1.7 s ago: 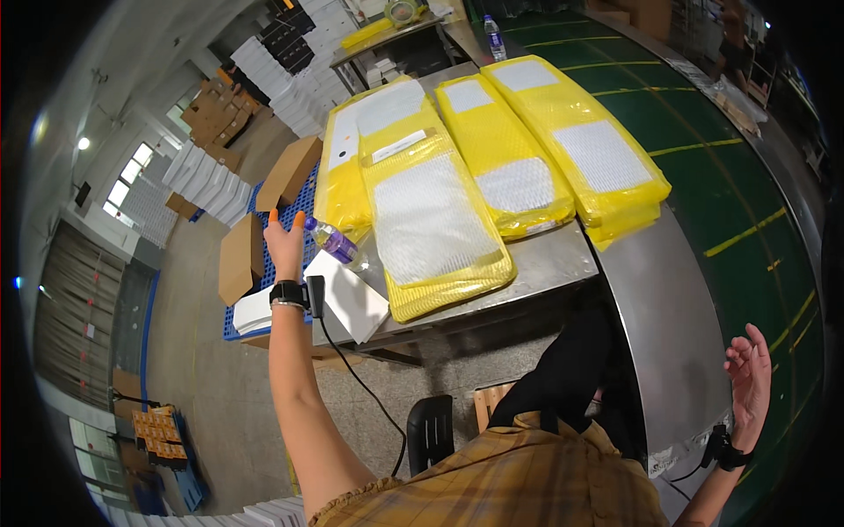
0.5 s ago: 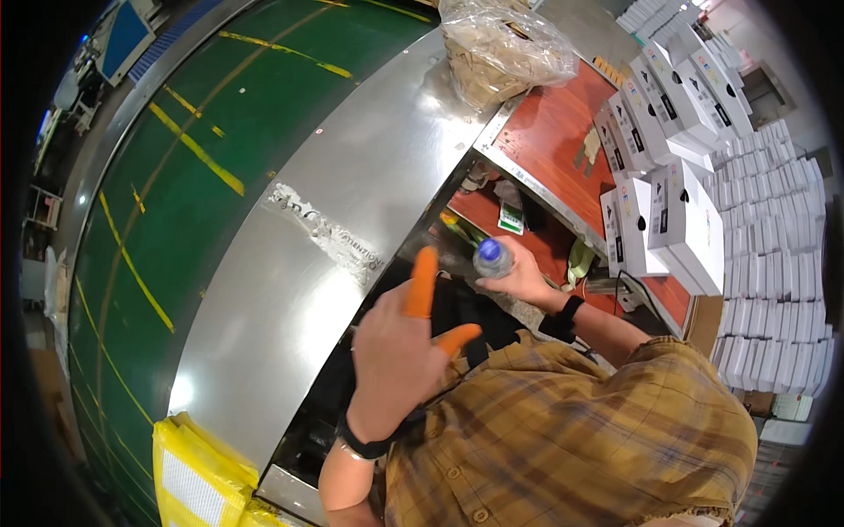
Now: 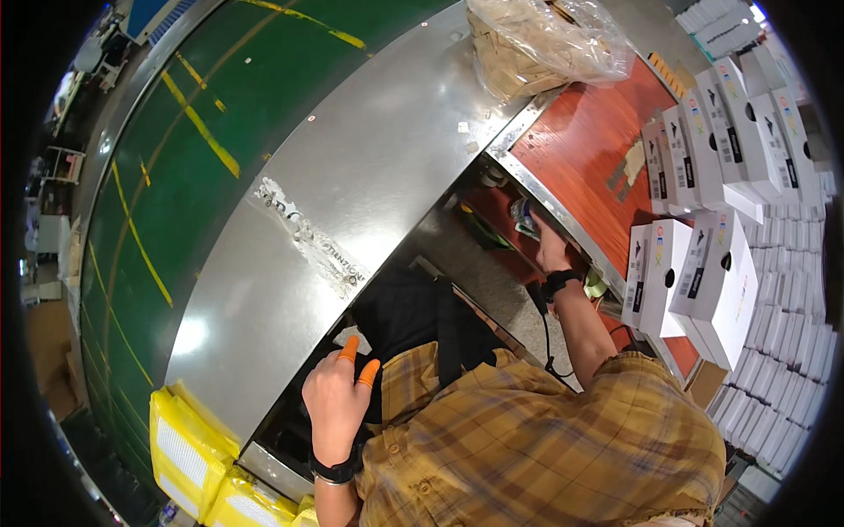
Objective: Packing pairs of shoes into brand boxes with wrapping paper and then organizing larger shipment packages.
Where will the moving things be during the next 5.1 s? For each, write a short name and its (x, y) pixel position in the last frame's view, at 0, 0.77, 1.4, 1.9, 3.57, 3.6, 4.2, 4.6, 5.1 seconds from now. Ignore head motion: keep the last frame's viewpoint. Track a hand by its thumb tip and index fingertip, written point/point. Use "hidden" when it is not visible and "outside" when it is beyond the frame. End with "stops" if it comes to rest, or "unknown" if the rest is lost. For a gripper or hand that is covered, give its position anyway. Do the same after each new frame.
left hand: (373, 365)/(352, 348) (350, 385)/(329, 373) outside outside outside outside outside outside outside
right hand: (530, 213)/(544, 206) (521, 199)/(516, 195) (426, 267)/(426, 267) (205, 361)/(203, 360) outside outside outside outside outside

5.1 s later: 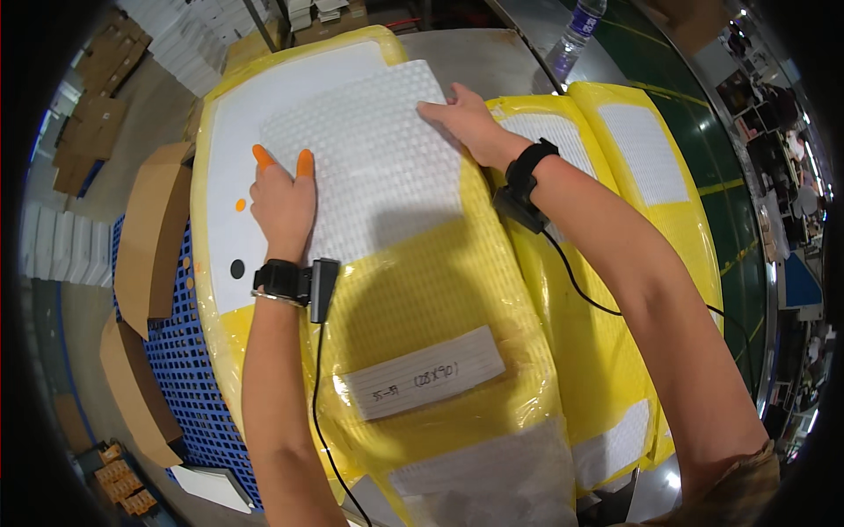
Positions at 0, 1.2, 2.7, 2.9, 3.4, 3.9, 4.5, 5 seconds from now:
bunch of white patterned wrapping paper sheets: (367, 165) (381, 167) (367, 153) (350, 146) (360, 153) (375, 157) (382, 145) (367, 159)
left hand: (309, 158)/(263, 157) (347, 149)/(352, 116) (277, 135)/(258, 152) (244, 149)/(246, 139) (296, 124)/(265, 134) (301, 117)/(301, 133) (297, 158)/(303, 154) (294, 156)/(300, 170)
right hand: (417, 106)/(437, 97) (417, 127)/(399, 108) (404, 108)/(392, 115) (412, 113)/(384, 118) (430, 98)/(411, 110) (431, 102)/(414, 120) (438, 54)/(410, 71) (409, 42)/(422, 24)

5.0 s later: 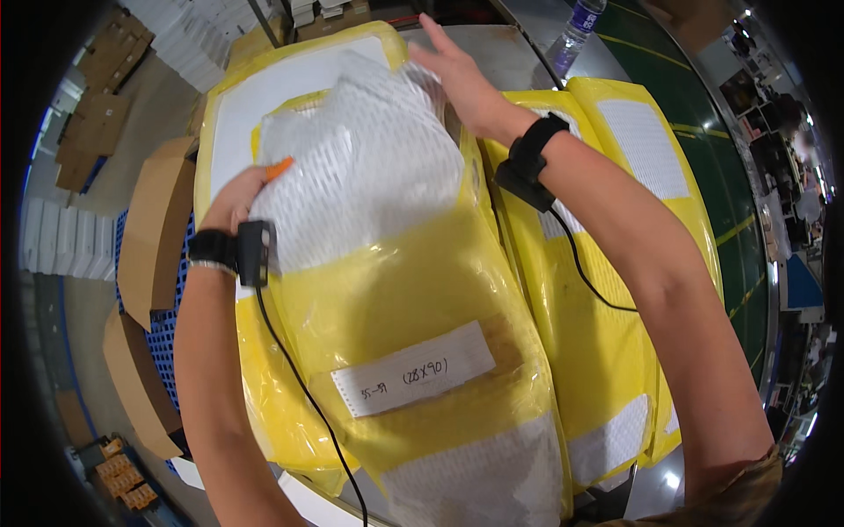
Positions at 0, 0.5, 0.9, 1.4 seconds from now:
left hand: (288, 164)/(295, 175) (289, 154)/(295, 171) (282, 154)/(270, 160) (292, 168)/(288, 165)
right hand: (406, 49)/(423, 24) (367, 104)/(375, 63) (400, 104)/(422, 84) (386, 56)/(418, 39)

